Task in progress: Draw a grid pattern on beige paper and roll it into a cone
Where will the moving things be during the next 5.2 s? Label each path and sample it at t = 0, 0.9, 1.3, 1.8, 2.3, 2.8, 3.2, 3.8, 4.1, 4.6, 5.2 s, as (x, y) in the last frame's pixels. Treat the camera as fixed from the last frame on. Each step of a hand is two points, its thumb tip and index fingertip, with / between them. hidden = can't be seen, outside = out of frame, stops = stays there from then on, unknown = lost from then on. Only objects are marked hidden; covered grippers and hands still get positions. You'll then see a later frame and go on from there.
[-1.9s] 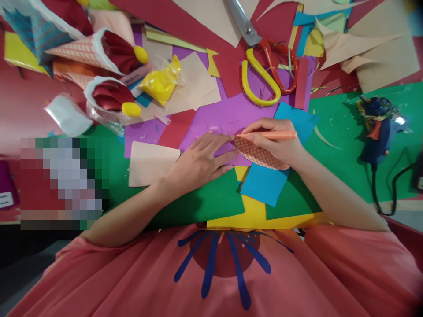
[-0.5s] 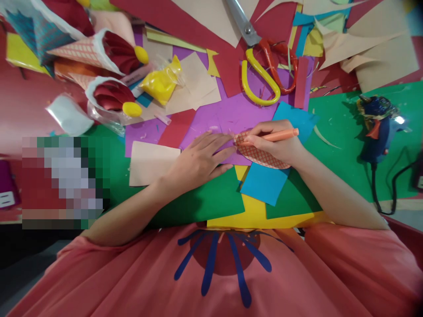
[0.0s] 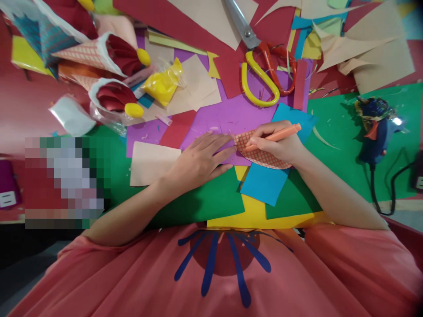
orange marker pen: (275, 137) (286, 113) (287, 110) (228, 133) (213, 124) (212, 125) (211, 126) (215, 124) (252, 133) (251, 152) (240, 140)
beige paper with orange grid: (261, 152) (261, 152) (261, 152) (261, 152) (259, 146) (250, 141) stops
clear pen cap: hidden hidden hidden hidden hidden hidden (189, 120) (194, 115) (211, 130) (224, 149) (212, 142)
left hand: (232, 165)/(237, 148) (205, 129)/(206, 102) (207, 130)/(209, 106) (223, 152)/(235, 139) (214, 142)/(218, 136) (168, 125)/(173, 123) (195, 125)/(195, 122) (193, 111)/(193, 113) (208, 125)/(201, 122) (235, 153)/(227, 148) (209, 136)/(215, 136)
right hand: (246, 140)/(249, 148) (277, 104)/(267, 111) (280, 108)/(280, 105) (257, 135)/(244, 113) (269, 129)/(268, 127) (276, 113)/(266, 112) (213, 137)/(212, 133) (223, 136)/(215, 120) (261, 136)/(250, 133) (251, 152)/(246, 150) (258, 138)/(252, 129)

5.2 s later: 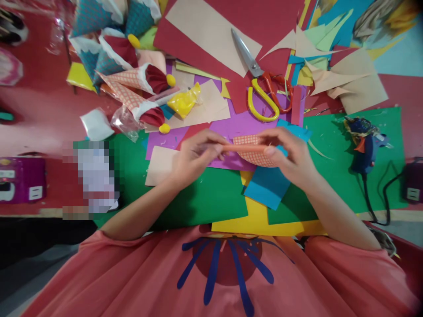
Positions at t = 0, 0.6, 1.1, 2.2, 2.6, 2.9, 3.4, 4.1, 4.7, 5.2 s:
orange marker pen: (246, 148) (202, 106) stops
beige paper with orange grid: (253, 150) (245, 132) (243, 123) (243, 117) (240, 136) (234, 140) (236, 140) (236, 142) (242, 145) (238, 140)
left hand: (221, 143)/(225, 143) (230, 143)/(228, 119) (232, 135)/(223, 138) (226, 129)/(219, 135) (222, 130)/(223, 129) (233, 139)/(232, 129) (232, 141)/(234, 127) (228, 135)/(228, 129) (231, 143)/(235, 139) (229, 137)/(226, 138)
right hand: (261, 146)/(256, 139) (262, 126)/(270, 132) (267, 120)/(267, 128) (268, 126)/(267, 131) (264, 130)/(262, 127) (257, 143)/(247, 133) (248, 153)/(236, 146) (249, 152)/(241, 151) (247, 150)/(246, 153) (261, 133)/(257, 125)

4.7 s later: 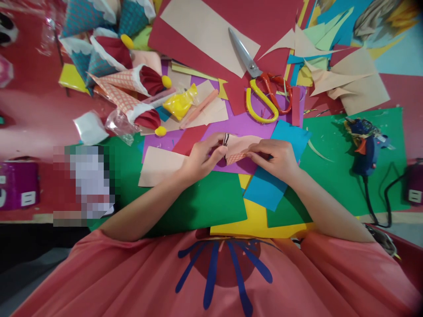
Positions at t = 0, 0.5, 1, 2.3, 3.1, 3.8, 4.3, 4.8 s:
beige paper with orange grid: (241, 149) (236, 144) (238, 157) (244, 150) stops
left hand: (229, 147)/(233, 142) (227, 140)/(224, 141) (229, 144)/(225, 145) (228, 161)/(243, 161) (230, 165)/(243, 168) (232, 167)/(241, 170) stops
right hand: (246, 154)/(245, 156) (260, 136)/(256, 128) (251, 145)/(247, 144) (259, 138)/(257, 136) (257, 140)/(254, 134) (260, 138)/(253, 133) (262, 137)/(259, 132) (263, 136)/(261, 137)

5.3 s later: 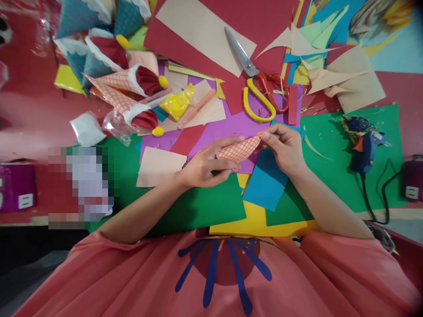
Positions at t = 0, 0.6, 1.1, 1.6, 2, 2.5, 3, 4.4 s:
beige paper with orange grid: (240, 150) (240, 150) (241, 149) (243, 158) (237, 173) (235, 175) (225, 149) (229, 148)
left hand: (229, 167)/(238, 170) (229, 165)/(239, 168) (229, 166)/(240, 166) (214, 167)/(239, 143) (238, 154)/(256, 164) (244, 170)/(250, 164) (226, 146)/(232, 138) (217, 137)/(224, 135)
right hand: (261, 134)/(260, 138) (266, 129)/(259, 139) (263, 131)/(261, 136) (259, 134)/(257, 138) (247, 143)/(246, 148) (247, 145)/(246, 149) (251, 153)/(245, 138) (256, 143)/(255, 146)

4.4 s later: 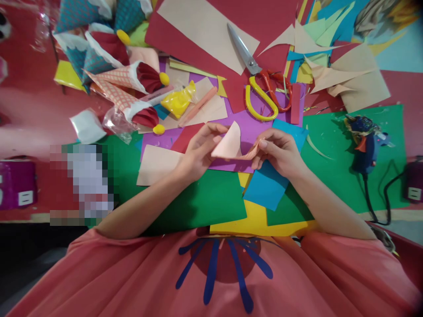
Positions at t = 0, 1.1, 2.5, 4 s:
beige paper with orange grid: (231, 146) (250, 203) (245, 164) (241, 164)
left hand: (220, 135)/(226, 133) (232, 188)/(234, 189) (243, 157)/(230, 161) (246, 152)/(233, 151)
right hand: (259, 142)/(258, 145) (273, 186)/(271, 188) (244, 142)/(242, 143) (237, 151)/(235, 143)

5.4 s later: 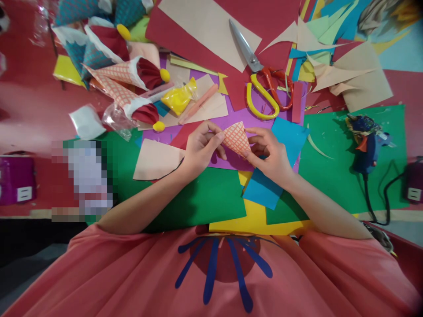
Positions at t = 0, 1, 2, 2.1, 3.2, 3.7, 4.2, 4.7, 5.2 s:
beige paper with orange grid: (238, 141) (229, 133) (231, 126) (231, 125) (239, 133) (240, 134) (242, 136) stops
left hand: (231, 131)/(218, 137) (218, 122)/(207, 130) (212, 121)/(206, 125) (211, 121)/(205, 125) (225, 135)/(220, 137) (229, 138)/(221, 141) (235, 141)/(225, 144) (238, 142)/(224, 143) (237, 140)/(221, 141)
right hand: (240, 153)/(243, 132) (243, 159)/(238, 154) (254, 148)/(253, 148) (254, 148)/(254, 148) (245, 151)/(253, 143) (245, 149)/(244, 146) (242, 148)/(245, 149) (241, 149)/(250, 145) (245, 146)/(245, 137)

